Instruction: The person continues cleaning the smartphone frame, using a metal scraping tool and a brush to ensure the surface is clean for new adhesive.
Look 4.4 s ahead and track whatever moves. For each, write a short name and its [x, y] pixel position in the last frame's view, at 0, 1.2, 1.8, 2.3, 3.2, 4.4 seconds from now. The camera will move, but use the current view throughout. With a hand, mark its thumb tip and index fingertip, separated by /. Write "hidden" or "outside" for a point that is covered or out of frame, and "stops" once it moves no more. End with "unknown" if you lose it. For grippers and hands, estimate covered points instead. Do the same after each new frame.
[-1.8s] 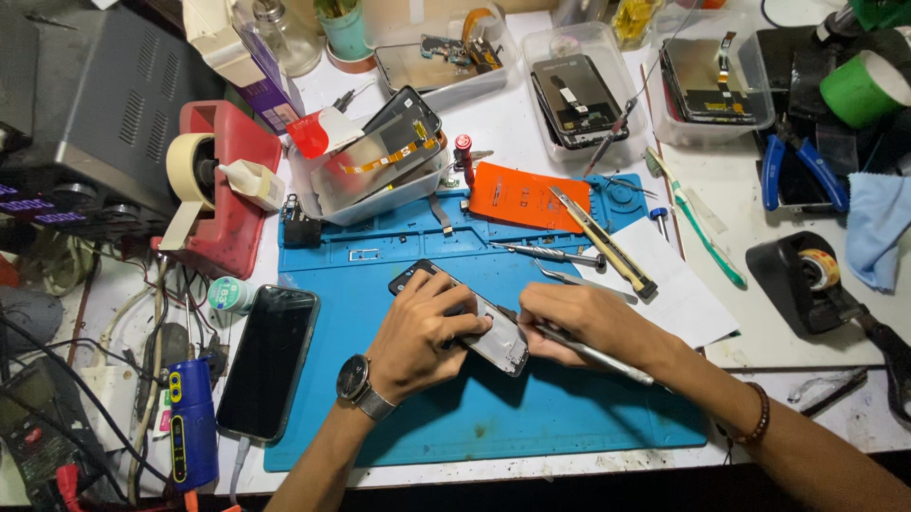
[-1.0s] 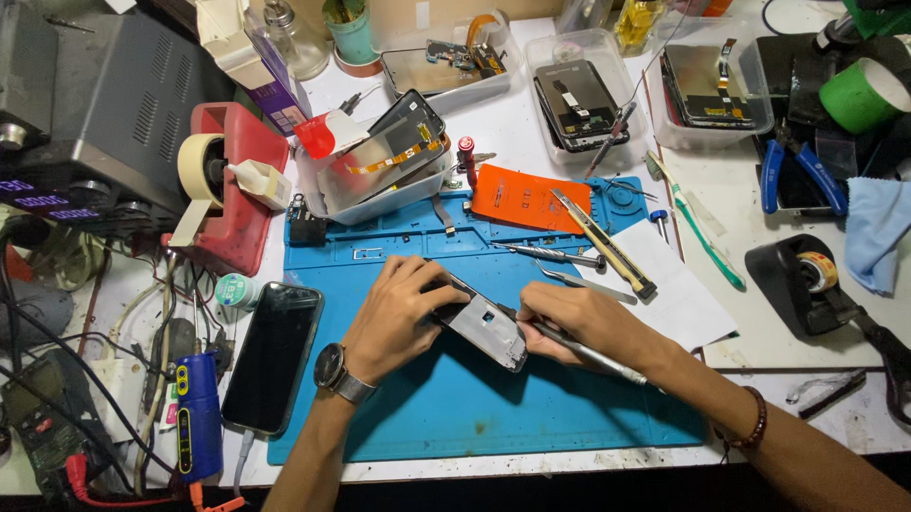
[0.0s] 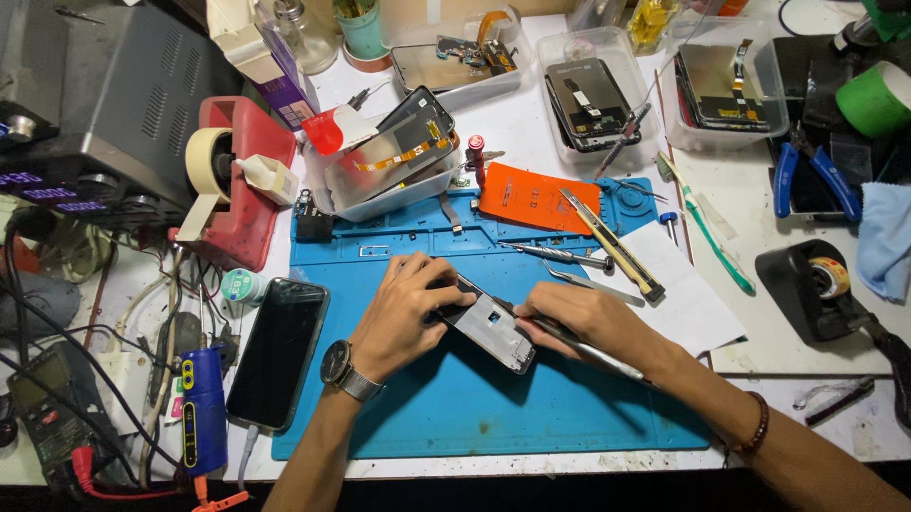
silver metal scraping tool: [584, 348] [608, 374] [602, 378] [603, 376] [592, 365] [574, 354]
left hand: [443, 318]/[463, 307] [443, 320]/[465, 307] [446, 320]/[465, 307] [446, 318]/[465, 307] [445, 318]/[463, 309] [471, 323]/[465, 316]
right hand: [520, 321]/[533, 324] [539, 338]/[541, 341] [542, 337]/[541, 343] [540, 339]/[541, 342] [524, 331]/[533, 335] [512, 318]/[518, 322]

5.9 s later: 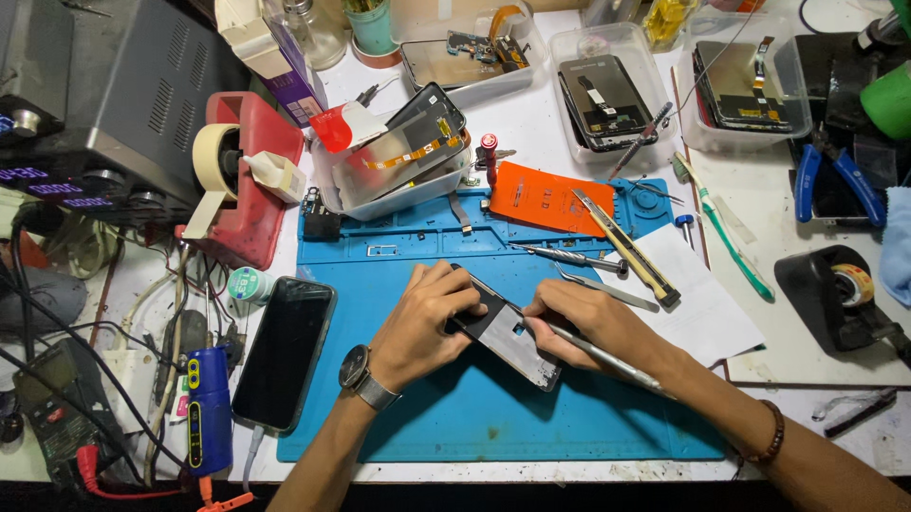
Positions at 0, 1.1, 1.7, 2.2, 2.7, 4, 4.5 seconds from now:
black and silver smartphone frame: [495, 327] [498, 326] [496, 327] [495, 328] [508, 333] [515, 342] [517, 347]
silver metal scraping tool: [592, 350] [614, 359] [611, 358] [615, 362] [615, 363] [639, 380] [604, 369]
left hand: [482, 326]/[476, 321] [480, 326]/[478, 321] [481, 327]/[479, 321] [478, 326]/[476, 321] [487, 331]/[485, 328] [500, 344]/[490, 337] [501, 346]/[491, 337]
right hand: [531, 320]/[538, 323] [543, 325]/[551, 327] [542, 326]/[549, 329] [540, 330]/[551, 329] [540, 326]/[545, 327] [563, 343]/[575, 349] [535, 329]/[542, 333]

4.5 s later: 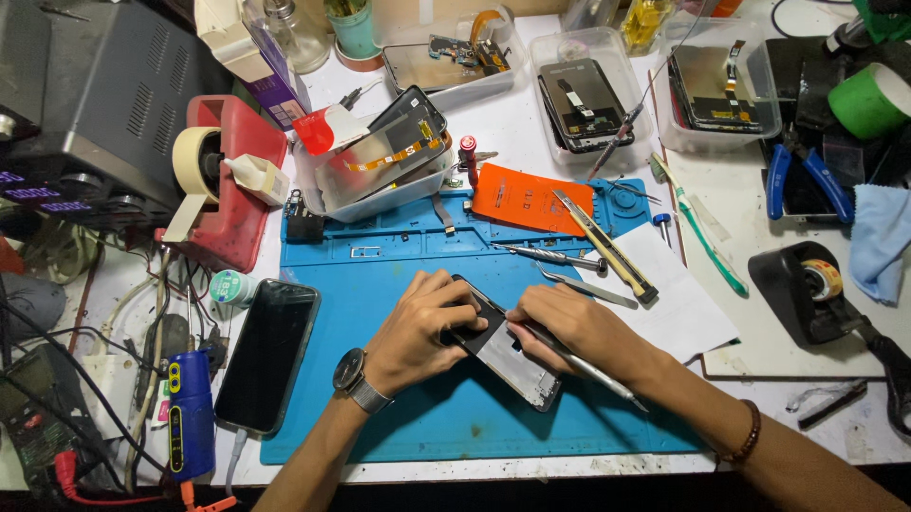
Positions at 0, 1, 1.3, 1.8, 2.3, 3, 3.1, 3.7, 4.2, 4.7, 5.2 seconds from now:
silver metal scraping tool: [581, 364] [590, 382] [592, 381] [585, 369] [587, 371] [572, 356] [568, 355] [559, 351] [592, 342] [594, 359] [586, 360]
right hand: [514, 326]/[521, 330] [525, 341]/[532, 346] [525, 341]/[532, 345] [514, 331]/[521, 334] [514, 332]/[527, 335] [508, 325]/[514, 324] [503, 322]/[509, 321] [497, 321]/[505, 322] [530, 316]/[537, 318] [530, 325]/[539, 324] [531, 335]/[539, 335]

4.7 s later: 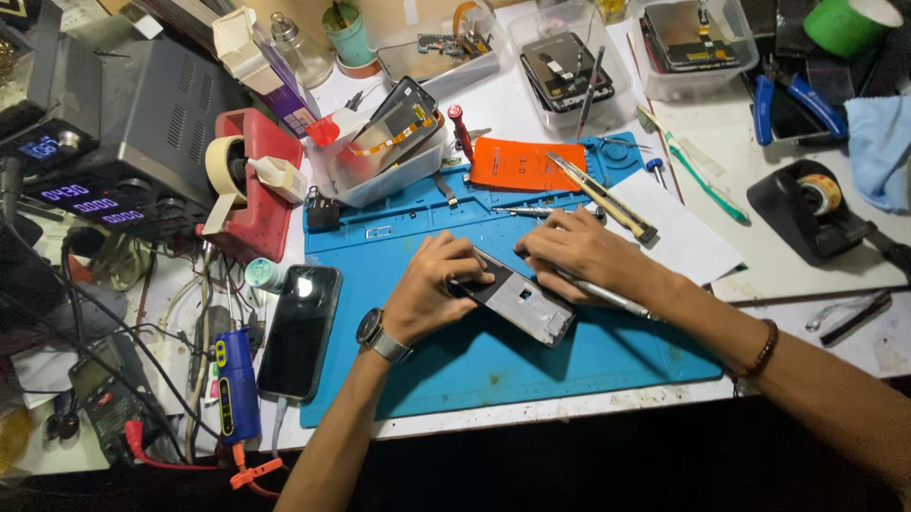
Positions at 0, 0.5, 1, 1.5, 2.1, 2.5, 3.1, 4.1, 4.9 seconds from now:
silver metal scraping tool: [595, 290] [590, 296] [593, 287] [601, 287] [613, 292] [576, 298] [575, 296] [545, 271] [565, 301]
left hand: [488, 297]/[480, 287] [489, 295]/[485, 287] [490, 297]/[484, 287] [486, 297]/[480, 287] [490, 291]/[481, 283] [489, 291]/[479, 284] [489, 288]/[475, 283] [466, 294]/[482, 269] [457, 296]/[470, 269]
right hand: [531, 266]/[540, 266] [535, 280]/[542, 278] [530, 262]/[532, 258] [543, 265]/[545, 258] [543, 274]/[538, 273] [523, 274]/[525, 274] [520, 273]/[526, 273] [491, 252]/[498, 253] [511, 273]/[518, 277]

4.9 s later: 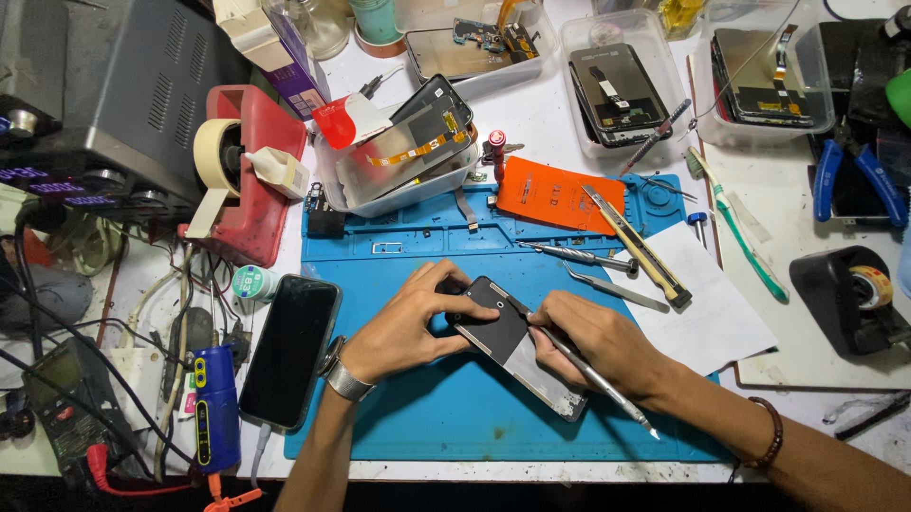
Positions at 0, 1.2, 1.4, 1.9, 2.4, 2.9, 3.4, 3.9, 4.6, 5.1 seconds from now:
black and silver smartphone frame: [517, 348] [525, 352] [529, 351] [530, 353] [529, 352] [530, 353] [532, 356] [532, 356] [542, 350] [542, 354]
silver metal scraping tool: [589, 373] [582, 368] [578, 363] [578, 360] [583, 359] [589, 364] [583, 357] [593, 360] [594, 345] [594, 343]
left hand: [472, 347]/[489, 319] [482, 350]/[497, 323] [488, 355]/[499, 322] [490, 358]/[501, 320] [490, 357]/[501, 319] [488, 353]/[507, 319] [489, 354]/[508, 320] [487, 354]/[506, 319] [495, 344]/[512, 315] [546, 351]/[542, 347]
right hand: [534, 331]/[540, 335] [520, 327]/[532, 330] [515, 321]/[527, 324] [513, 316]/[528, 322] [518, 318]/[532, 322] [534, 321]/[542, 326] [525, 321]/[533, 322] [532, 319]/[539, 320] [527, 312]/[539, 310] [531, 315]/[540, 310]

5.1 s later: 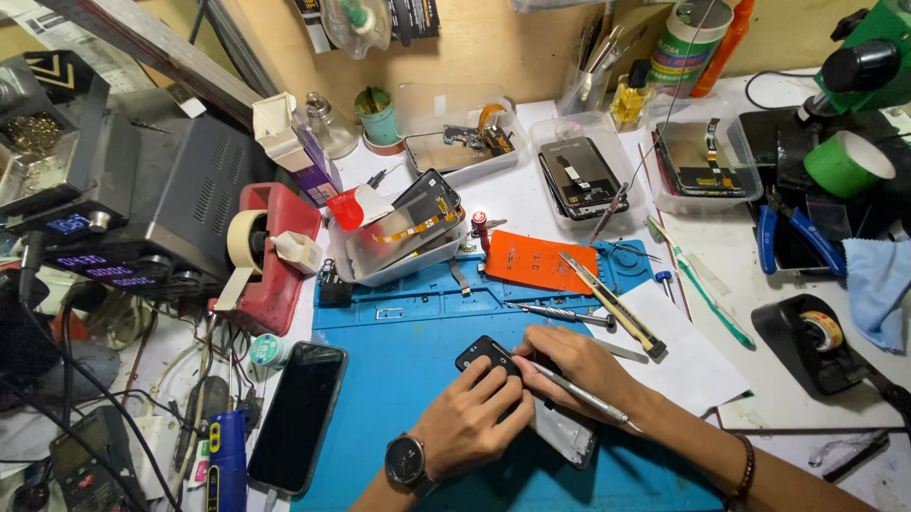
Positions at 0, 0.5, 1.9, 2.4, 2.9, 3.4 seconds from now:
black and silver smartphone frame: [527, 400] [517, 401] [528, 413] [538, 425] [542, 428] [547, 428]
silver metal scraping tool: [575, 390] [573, 404] [585, 373] [555, 372] [559, 372] [562, 388]
left hand: [529, 397]/[526, 393] [523, 417]/[522, 401] [529, 424]/[526, 418] [544, 438]/[534, 434] [547, 437]/[535, 436] [552, 438]/[547, 432]
right hand: [516, 366]/[525, 361] [514, 370]/[522, 371] [522, 365]/[527, 363] [509, 357]/[500, 330] [519, 337]/[526, 328] [512, 354]/[518, 347]

